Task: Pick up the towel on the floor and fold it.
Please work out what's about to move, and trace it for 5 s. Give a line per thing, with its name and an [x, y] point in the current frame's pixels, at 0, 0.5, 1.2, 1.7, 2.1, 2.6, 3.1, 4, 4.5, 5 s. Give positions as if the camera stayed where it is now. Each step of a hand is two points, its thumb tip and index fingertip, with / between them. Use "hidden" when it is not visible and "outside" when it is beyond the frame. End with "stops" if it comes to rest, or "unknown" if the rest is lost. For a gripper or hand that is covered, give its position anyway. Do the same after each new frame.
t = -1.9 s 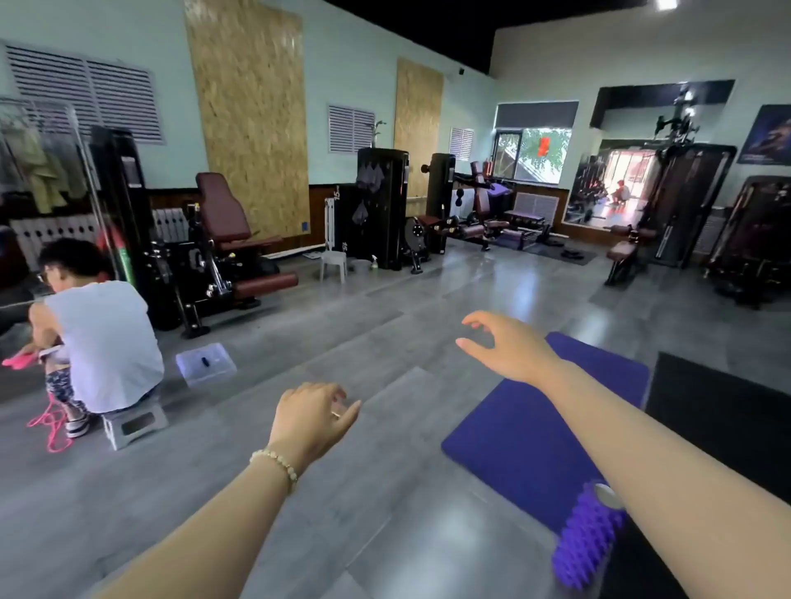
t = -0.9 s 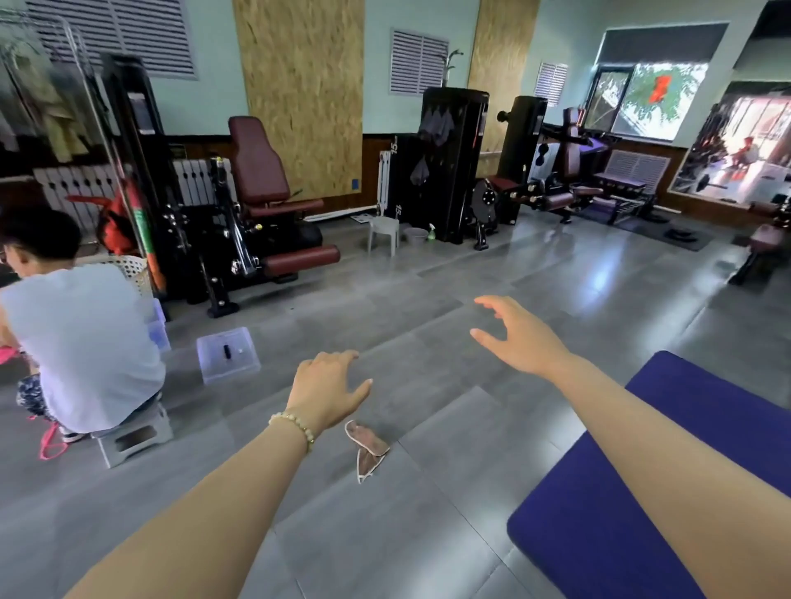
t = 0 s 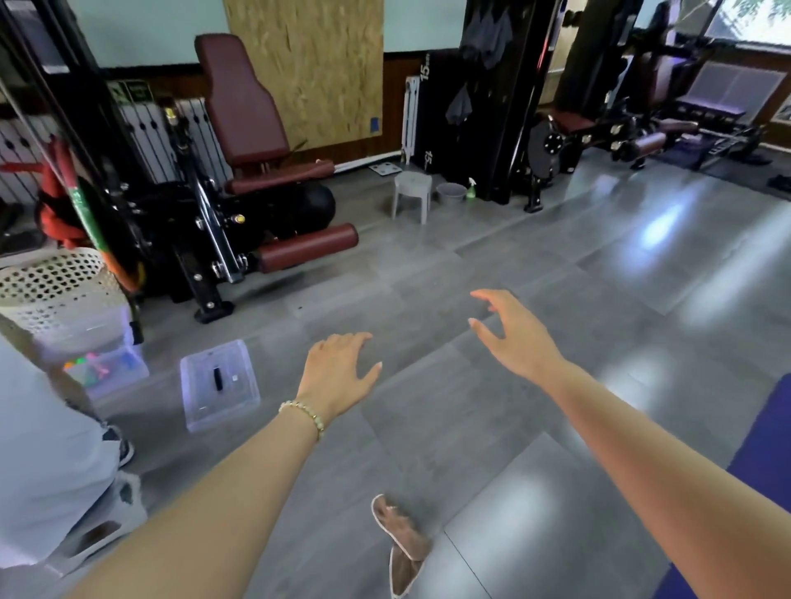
brown towel with white trim: [403, 543] [403, 543] [403, 543] [403, 543] [399, 537] [419, 526] [447, 510] [415, 526] [417, 542] [418, 542]
left hand: [381, 363]/[371, 337] [392, 279]/[399, 277] [478, 364]/[492, 362] [437, 488]/[447, 490] [410, 547]/[424, 545] [435, 525]/[430, 523] [469, 490]/[466, 493] [432, 490]/[427, 488] [437, 506]/[446, 500] [436, 514]/[436, 512]
right hand: [473, 321]/[474, 294] [455, 309]/[466, 299] [492, 421]/[515, 428] [426, 528]/[438, 545] [406, 563]/[412, 578] [434, 553]/[427, 553] [455, 519]/[451, 521] [402, 537]/[395, 546] [421, 573]/outside [417, 573]/[416, 578]

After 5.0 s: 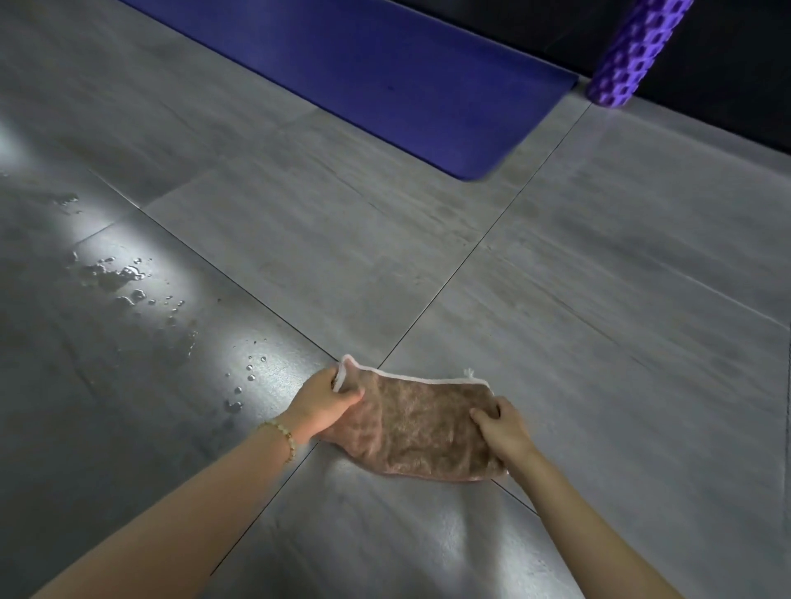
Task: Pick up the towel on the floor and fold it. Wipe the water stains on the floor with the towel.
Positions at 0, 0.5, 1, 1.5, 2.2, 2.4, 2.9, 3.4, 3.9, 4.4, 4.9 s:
brown towel with white trim: [412, 426] [386, 423] outside [118, 379] [17, 532] [88, 464] outside outside outside outside outside
left hand: [364, 386]/[355, 391] [389, 401]/[403, 393] [172, 315]/[177, 315] outside outside outside outside outside outside outside outside
right hand: [472, 411]/[477, 412] [405, 392]/[404, 395] [189, 284]/[186, 301] [268, 359]/[272, 350] [120, 524]/[123, 508] [189, 428]/[193, 409] [133, 498]/[139, 450] [94, 513]/[105, 463] outside outside [48, 472]/[45, 436]

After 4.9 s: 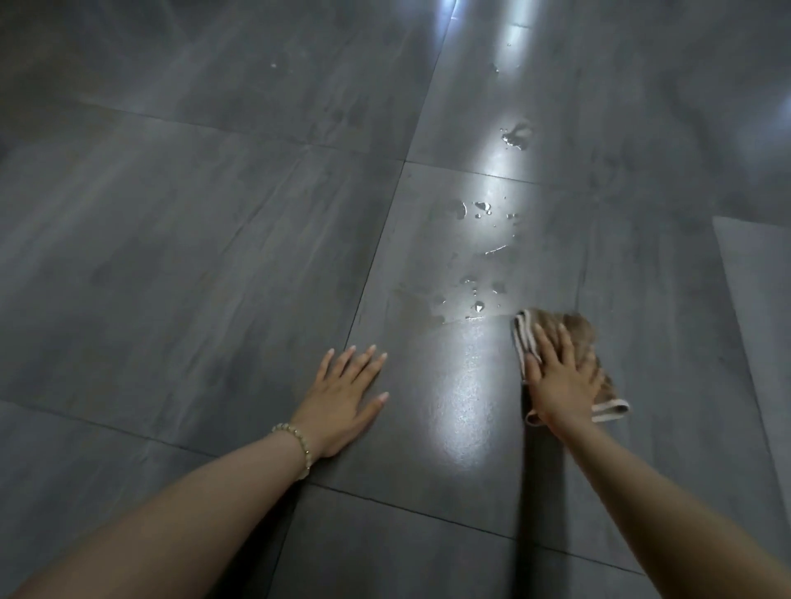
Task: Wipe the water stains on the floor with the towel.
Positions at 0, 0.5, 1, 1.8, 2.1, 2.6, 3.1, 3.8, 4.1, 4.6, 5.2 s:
brown towel with white trim: [562, 361] [689, 458] [749, 576] [712, 528] [633, 414] [616, 369] [569, 342] [697, 333] [651, 310] [682, 306] [714, 295]
left hand: [384, 392]/[384, 347] [508, 412]/[502, 364] [579, 487]/[581, 419] [544, 417]/[541, 382] [521, 381]/[511, 346] [549, 327]/[534, 295] [536, 266]/[524, 244] [559, 267]/[547, 246] [580, 270]/[563, 243] [575, 269]/[554, 236] [574, 251]/[551, 223]
right hand: [529, 349]/[540, 321] [648, 436]/[666, 411] [702, 540]/[720, 513] [664, 508]/[678, 471] [599, 403]/[606, 372] [595, 372]/[581, 339] [546, 354]/[541, 313] [662, 323]/[688, 300] [631, 319]/[621, 290] [654, 304]/[654, 279] [680, 280]/[702, 265]

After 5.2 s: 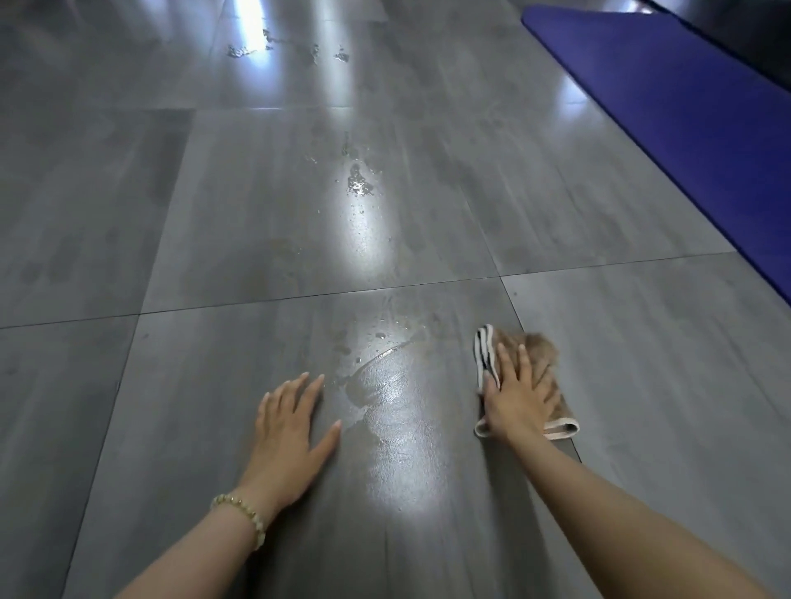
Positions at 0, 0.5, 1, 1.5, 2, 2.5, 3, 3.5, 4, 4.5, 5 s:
brown towel with white trim: [522, 377] [504, 345] [488, 312] [400, 310] [324, 439] [238, 550] [225, 554] [182, 577] [160, 515] [137, 464] [149, 418]
left hand: [337, 422]/[319, 369] [313, 394]/[294, 347] [286, 370]/[266, 326] [241, 389]/[226, 350] [219, 498]/[211, 446] [123, 555]/[129, 492] [91, 577]/[97, 509] outside [21, 556]/outside [59, 519]/[19, 477] [5, 510]/outside
right hand: [486, 369]/[502, 342] [474, 342]/[483, 317] [459, 311]/[471, 285] [382, 311]/[382, 286] [296, 477]/[289, 434] outside/[190, 575] outside/[181, 580] outside [140, 576]/[113, 541] [116, 512]/[99, 478] [126, 449]/[113, 418]

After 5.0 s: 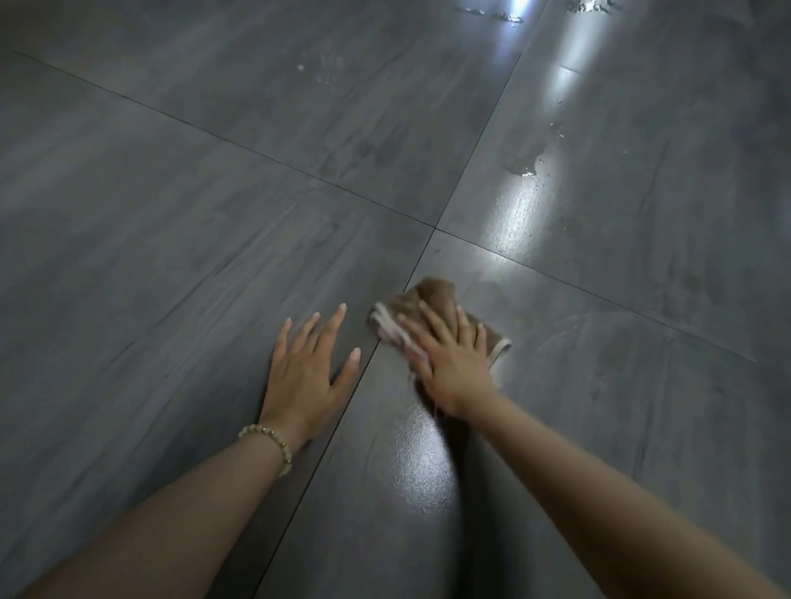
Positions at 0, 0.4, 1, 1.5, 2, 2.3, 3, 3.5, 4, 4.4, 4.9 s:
brown towel with white trim: [435, 329] [437, 287] [459, 271] [463, 304] [479, 393] [503, 454] outside outside [759, 414] [552, 312] outside
left hand: [357, 348]/[342, 301] [398, 296]/[372, 255] [417, 306]/[395, 269] [381, 324]/[360, 292] [321, 413]/[308, 361] [410, 406]/[393, 353] [620, 459]/[584, 397] [577, 380]/[555, 339] [559, 355]/[530, 317] [517, 339]/[484, 306] [557, 364]/[525, 321]
right hand: [411, 344]/[404, 311] [409, 295]/[409, 265] [430, 274]/[430, 244] [434, 311]/[438, 277] [442, 405]/[443, 363] [480, 485]/[469, 434] [772, 569]/outside outside [729, 398]/[733, 371] [530, 324]/[532, 289] [778, 489]/outside

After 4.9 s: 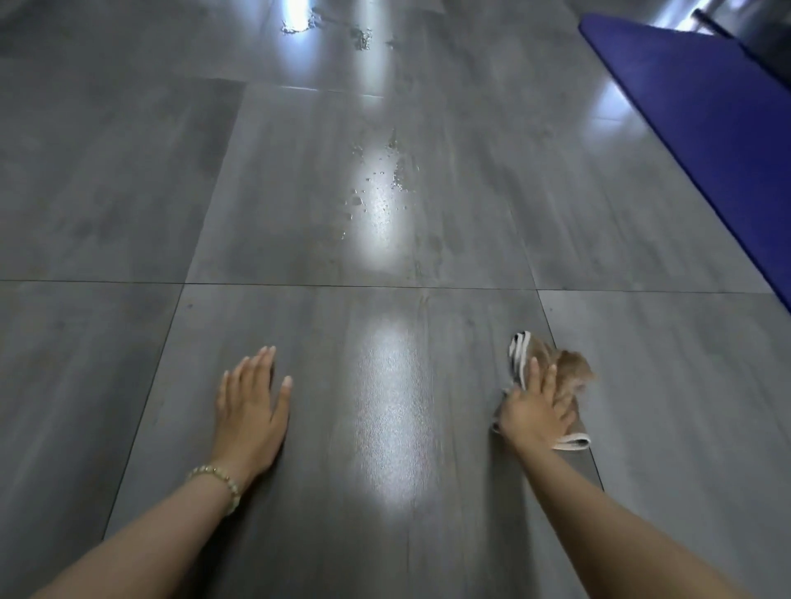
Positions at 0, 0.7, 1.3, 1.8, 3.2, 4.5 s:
brown towel with white trim: [546, 387] [489, 520] [561, 469] [428, 203] [464, 135] [455, 225]
left hand: [288, 378]/[270, 345] [343, 451]/[329, 406] [299, 403]/[290, 366] [169, 241]/[172, 201] [407, 154]/[388, 151] [371, 226]/[360, 213]
right hand: [521, 384]/[540, 360] [454, 537]/[470, 481] [558, 472]/[540, 462] [441, 179]/[414, 177] [475, 139]/[461, 130] [434, 223]/[438, 213]

